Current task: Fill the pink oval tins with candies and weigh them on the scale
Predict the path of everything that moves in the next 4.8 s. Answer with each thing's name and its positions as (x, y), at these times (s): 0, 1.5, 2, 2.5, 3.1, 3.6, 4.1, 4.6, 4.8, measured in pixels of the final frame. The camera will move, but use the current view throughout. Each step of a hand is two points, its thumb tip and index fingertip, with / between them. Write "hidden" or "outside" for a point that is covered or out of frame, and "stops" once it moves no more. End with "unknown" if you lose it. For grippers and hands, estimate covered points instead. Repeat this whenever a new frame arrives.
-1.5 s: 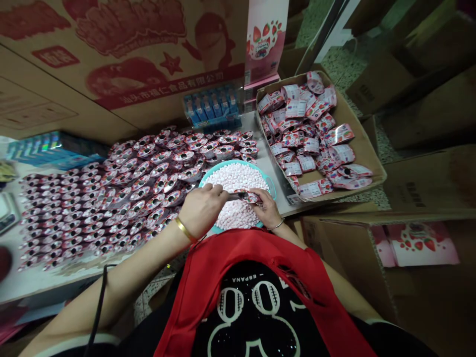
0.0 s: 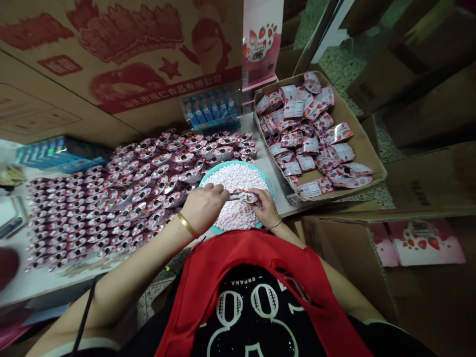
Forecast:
narrow metal scoop: (234, 196) hidden (206, 193) (222, 200) (224, 200) (229, 196) (239, 195) (221, 201) (227, 201)
pink oval tin: hidden hidden (308, 139) (271, 174) (269, 186) (258, 193) (255, 196) (254, 186) (246, 186)
right hand: (251, 202)/(248, 191) (292, 154)/(297, 153) (301, 144)/(314, 137) (266, 179)/(272, 166) (273, 185)/(275, 177) (256, 202)/(261, 191) (250, 203)/(253, 194) (252, 193)/(258, 184) (246, 193)/(252, 184)

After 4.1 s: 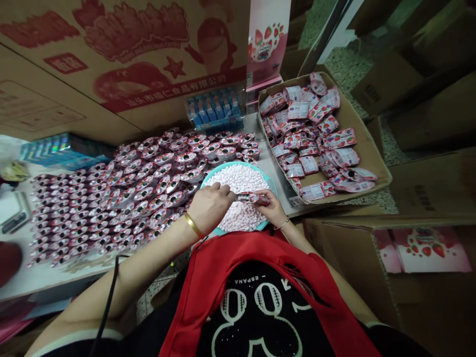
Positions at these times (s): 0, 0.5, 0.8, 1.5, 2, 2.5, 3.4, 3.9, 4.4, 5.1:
narrow metal scoop: (242, 197) (223, 202) (229, 202) (237, 197) (230, 193) (204, 164) (176, 157) (211, 202) (228, 203) (230, 200)
pink oval tin: (258, 198) (256, 188) (249, 188) (254, 196) (254, 196) (230, 185) hidden hidden hidden hidden
pink oval tin: hidden hidden hidden hidden hidden hidden hidden (304, 156) (292, 165) (265, 185)
left hand: (227, 198)/(227, 202) (220, 206)/(222, 204) (230, 204)/(233, 200) (225, 201)/(225, 200) (225, 200)/(224, 195) (196, 178)/(195, 168) (175, 166)/(172, 163) (207, 204)/(209, 203) (226, 206)/(228, 204) (228, 206)/(231, 201)
right hand: (253, 205)/(255, 195) (255, 195)/(261, 186) (249, 195)/(255, 186) (254, 204)/(258, 193) (251, 204)/(255, 194) (226, 192)/(230, 179) (302, 148)/(305, 147) (299, 157)/(313, 154) unknown

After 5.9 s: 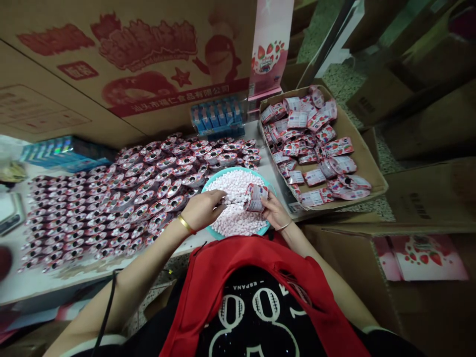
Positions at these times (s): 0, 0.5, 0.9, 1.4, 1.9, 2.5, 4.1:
narrow metal scoop: (233, 201) (232, 193) (231, 201) (235, 202) (235, 198) (222, 188) (231, 207)
pink oval tin: (257, 198) (257, 197) (265, 196) (269, 199) (259, 200) (257, 200) (235, 210)
left hand: (225, 204)/(225, 200) (219, 200)/(220, 198) (229, 202)/(231, 200) (226, 205)/(226, 199) (224, 203)/(225, 199) (214, 198)/(214, 196) (236, 234)/(220, 203)
right hand: (261, 198)/(261, 189) (263, 197)/(262, 188) (270, 202)/(273, 191) (265, 208)/(273, 200) (256, 205)/(261, 197) (254, 206)/(260, 197) (233, 220)/(237, 209)

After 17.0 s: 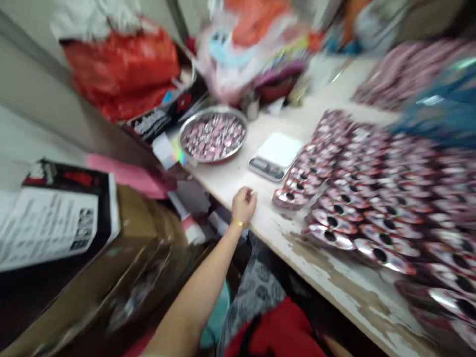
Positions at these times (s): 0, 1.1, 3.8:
left hand: (257, 191)/(256, 193) (250, 162)/(248, 162) unknown

